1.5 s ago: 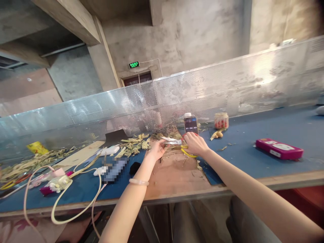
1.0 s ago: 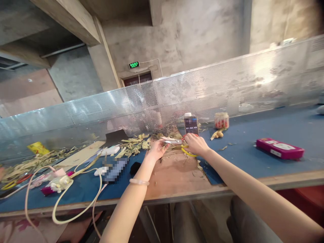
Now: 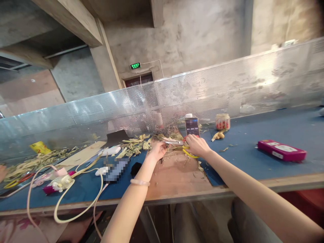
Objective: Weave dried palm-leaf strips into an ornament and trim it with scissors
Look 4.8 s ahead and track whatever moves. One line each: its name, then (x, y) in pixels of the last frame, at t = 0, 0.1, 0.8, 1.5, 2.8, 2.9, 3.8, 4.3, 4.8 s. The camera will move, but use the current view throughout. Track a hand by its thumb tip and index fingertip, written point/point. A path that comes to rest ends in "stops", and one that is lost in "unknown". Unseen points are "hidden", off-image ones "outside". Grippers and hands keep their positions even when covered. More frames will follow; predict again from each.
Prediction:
yellow and red handled scissors: (183, 144) (183, 145) (187, 137) (182, 144) stops
woven palm-leaf ornament: (165, 144) (165, 145) (164, 137) stops
left hand: (166, 142)/(165, 140) (166, 142)/(165, 140) (165, 138)/(162, 134) stops
right hand: (185, 148)/(187, 142) (185, 147)/(187, 142) (186, 140)/(191, 139) (181, 146)/(186, 148) stops

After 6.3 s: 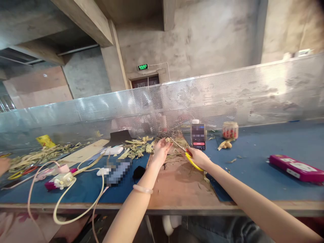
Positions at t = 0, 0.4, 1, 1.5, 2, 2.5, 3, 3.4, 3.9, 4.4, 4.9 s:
right hand: (184, 155)/(188, 156) (184, 155)/(189, 156) (185, 155)/(189, 156) (184, 154)/(188, 157) (184, 155)/(188, 156) (186, 154)/(188, 155) (185, 154)/(188, 155) (187, 154)/(189, 154) stops

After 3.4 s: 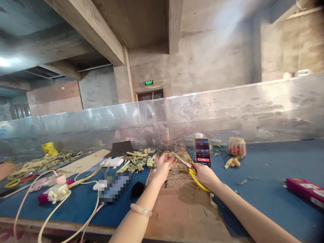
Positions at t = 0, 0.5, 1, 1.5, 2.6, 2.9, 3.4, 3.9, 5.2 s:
yellow and red handled scissors: (191, 168) (195, 164) (192, 165) (193, 166) (193, 166) (189, 167) (191, 170) (197, 161) (199, 156)
woven palm-leaf ornament: (171, 155) (173, 155) (173, 156) (174, 158) (181, 161) (180, 162) (184, 164) (186, 160) (185, 159)
left hand: (174, 158)/(171, 155) (172, 156)/(170, 154) (174, 157)/(173, 153) (173, 155)/(174, 153) (184, 167)/(180, 159) (186, 169)/(183, 161) (187, 170)/(183, 162) (182, 161)/(184, 163) (181, 158)/(181, 162)
right hand: (191, 170)/(194, 171) (193, 167)/(197, 168) (191, 168)/(196, 169) (191, 169)/(196, 170) (192, 167)/(193, 165) (192, 171)/(191, 169) (191, 170)/(192, 172) (193, 164)/(195, 168) (192, 161)/(195, 166)

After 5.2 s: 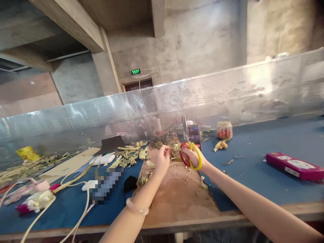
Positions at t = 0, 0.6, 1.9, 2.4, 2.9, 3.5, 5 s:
yellow and red handled scissors: (188, 144) (188, 145) (185, 152) (185, 152) (184, 152) (182, 155) (187, 148)
woven palm-leaf ornament: (175, 148) (174, 147) (168, 152) (163, 149) (162, 146) (165, 149) (177, 149)
left hand: (171, 149)/(171, 152) (172, 148)/(173, 148) (167, 150)/(169, 143) (164, 149)/(164, 143) (159, 146)/(160, 146) (164, 147)/(165, 147) (177, 155)/(176, 150)
right hand: (182, 150)/(185, 154) (183, 145)/(185, 154) (184, 153)/(188, 155) (183, 154)/(188, 156) (183, 154)/(187, 156) (179, 157)/(185, 160) (180, 152)/(183, 156)

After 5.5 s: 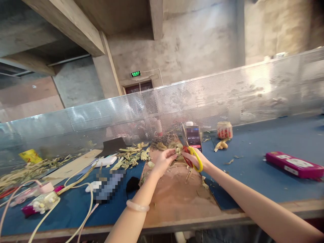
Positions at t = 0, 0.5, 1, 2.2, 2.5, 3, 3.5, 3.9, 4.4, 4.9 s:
yellow and red handled scissors: (189, 148) (185, 153) (186, 154) stops
woven palm-leaf ornament: (178, 151) (169, 146) (169, 147) (169, 146) (168, 146) stops
left hand: (177, 156)/(177, 150) (168, 149)/(165, 144) (169, 149)/(164, 144) (168, 149)/(165, 144) (167, 148)/(164, 143) stops
right hand: (182, 152)/(186, 156) (180, 157)/(186, 158) (181, 158)/(186, 161) (181, 158)/(185, 162) (182, 159)/(186, 163) (180, 159)/(185, 164) (181, 160)/(185, 163) stops

